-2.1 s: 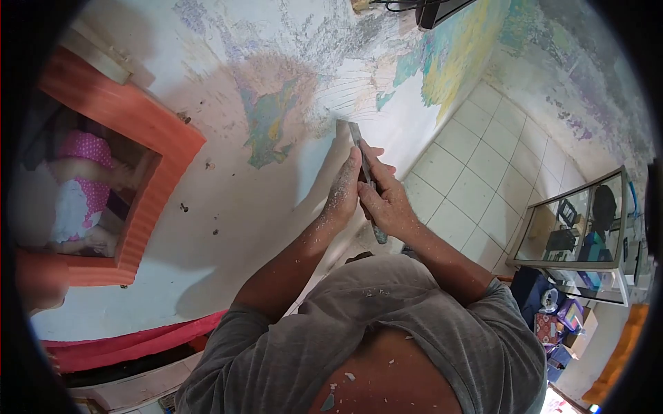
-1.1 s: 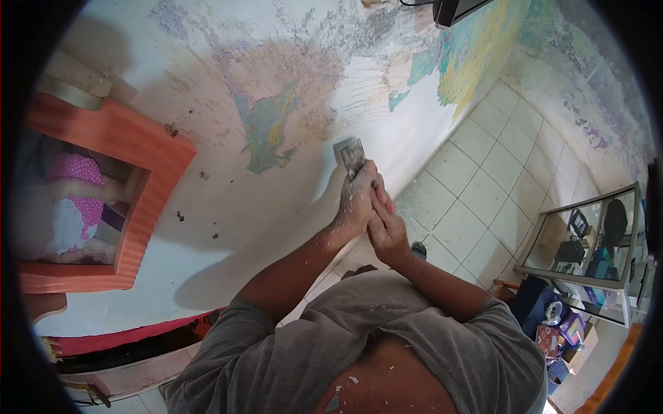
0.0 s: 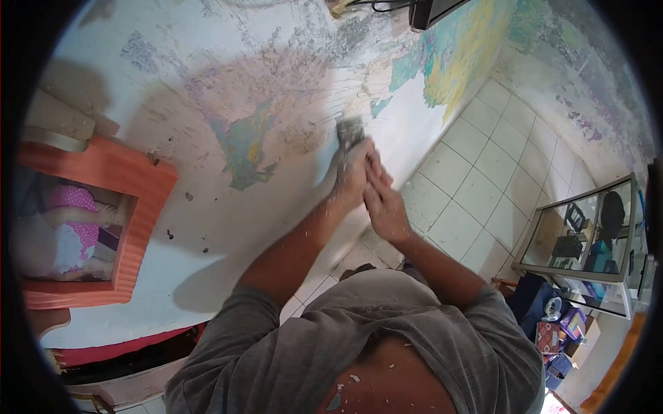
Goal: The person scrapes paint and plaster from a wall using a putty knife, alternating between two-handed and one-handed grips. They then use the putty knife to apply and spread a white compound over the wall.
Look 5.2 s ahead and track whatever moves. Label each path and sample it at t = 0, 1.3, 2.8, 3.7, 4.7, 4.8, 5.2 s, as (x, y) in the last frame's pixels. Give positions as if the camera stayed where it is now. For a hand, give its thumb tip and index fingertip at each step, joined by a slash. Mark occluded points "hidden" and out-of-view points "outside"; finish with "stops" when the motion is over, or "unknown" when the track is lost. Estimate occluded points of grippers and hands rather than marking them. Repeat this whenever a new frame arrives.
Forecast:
metal putty knife: (356, 151) (450, 157) (358, 142) (365, 154) (366, 145) stops
left hand: (370, 141)/(373, 157) (425, 59)/(435, 37) (367, 138)/(373, 155) (379, 146)/(380, 159) (373, 142)/(379, 158) (372, 144)/(379, 160) (384, 139)/(384, 148)
right hand: (369, 192)/(370, 164) (457, 181)/(453, 162) (371, 183)/(372, 153) (383, 188)/(381, 159) (383, 181)/(379, 152) (384, 184)/(379, 155) (388, 174)/(383, 145)

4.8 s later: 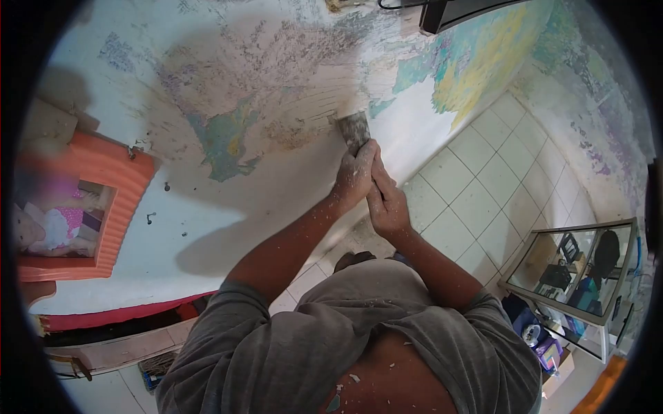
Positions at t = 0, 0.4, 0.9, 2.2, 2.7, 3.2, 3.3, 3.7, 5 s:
metal putty knife: (359, 147) (362, 147) (343, 157) (350, 128) (343, 161) (339, 129) (336, 154) (331, 168) (326, 156)
left hand: (367, 145)/(372, 163) (378, 143)/(378, 151) (353, 151)/(362, 171) (364, 141)/(361, 151) (361, 158)/(360, 165) (352, 138)/(355, 154) (354, 147)/(356, 161) (347, 160)/(349, 174) (340, 148)/(345, 166)
right hand: (371, 189)/(371, 158) (376, 180)/(376, 149) (355, 203)/(353, 171) (350, 179)/(362, 144) (354, 198)/(357, 164) (343, 185)/(345, 152) (346, 193)/(348, 161) (343, 202)/(345, 167) (338, 205)/(338, 166)

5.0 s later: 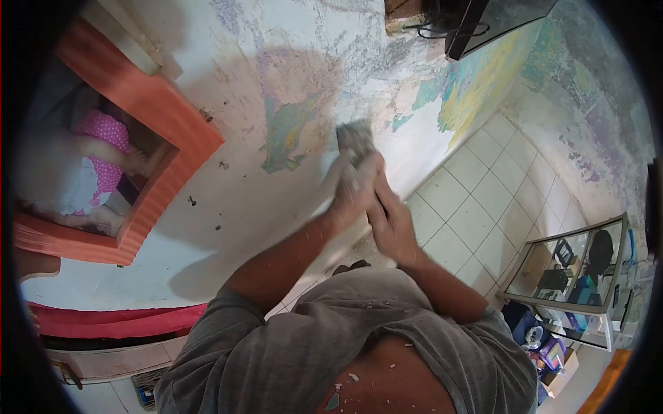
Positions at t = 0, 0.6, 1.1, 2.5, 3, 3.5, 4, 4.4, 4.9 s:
metal putty knife: (362, 159) (371, 167) (363, 154) (411, 128) (403, 123) (398, 125) (377, 124) (370, 126) (372, 131)
left hand: (373, 154)/(376, 170) (381, 157)/(383, 174) (379, 151)/(378, 169) (420, 112)/(435, 129) (413, 107)/(420, 130) (408, 109)/(415, 132) (397, 104)/(408, 127) (385, 106)/(399, 122) (368, 125)/(381, 133)
right hand: (374, 203)/(375, 168) (377, 202)/(379, 170) (373, 193)/(374, 160) (415, 162)/(418, 136) (386, 158)/(409, 125) (382, 164)/(399, 132) (373, 166)/(379, 136) (369, 164)/(375, 134) (373, 160)/(399, 126)

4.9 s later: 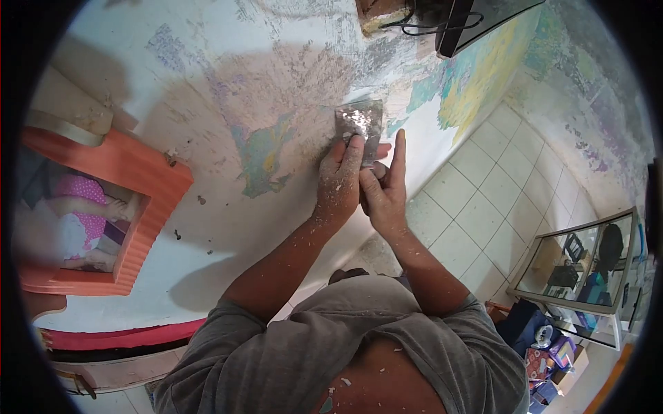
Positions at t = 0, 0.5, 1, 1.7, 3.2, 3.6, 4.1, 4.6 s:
metal putty knife: (360, 143) (367, 141) (362, 143) (367, 141) (417, 135) (387, 153) (415, 143) (386, 162)
left hand: (355, 138)/(371, 143) (337, 179)/(331, 145) (320, 197)/(316, 162) (318, 212)/(318, 171) (285, 194)/(293, 174) (287, 193)/(293, 178) (289, 193)/(294, 179) (292, 193)/(300, 181)
right hand: (364, 173)/(390, 134) (363, 139)/(371, 139) (350, 143)/(356, 144) (358, 135)/(363, 138) (403, 133)/(399, 142) (385, 151)/(385, 150) (404, 139)/(401, 152) (386, 156)/(386, 156)

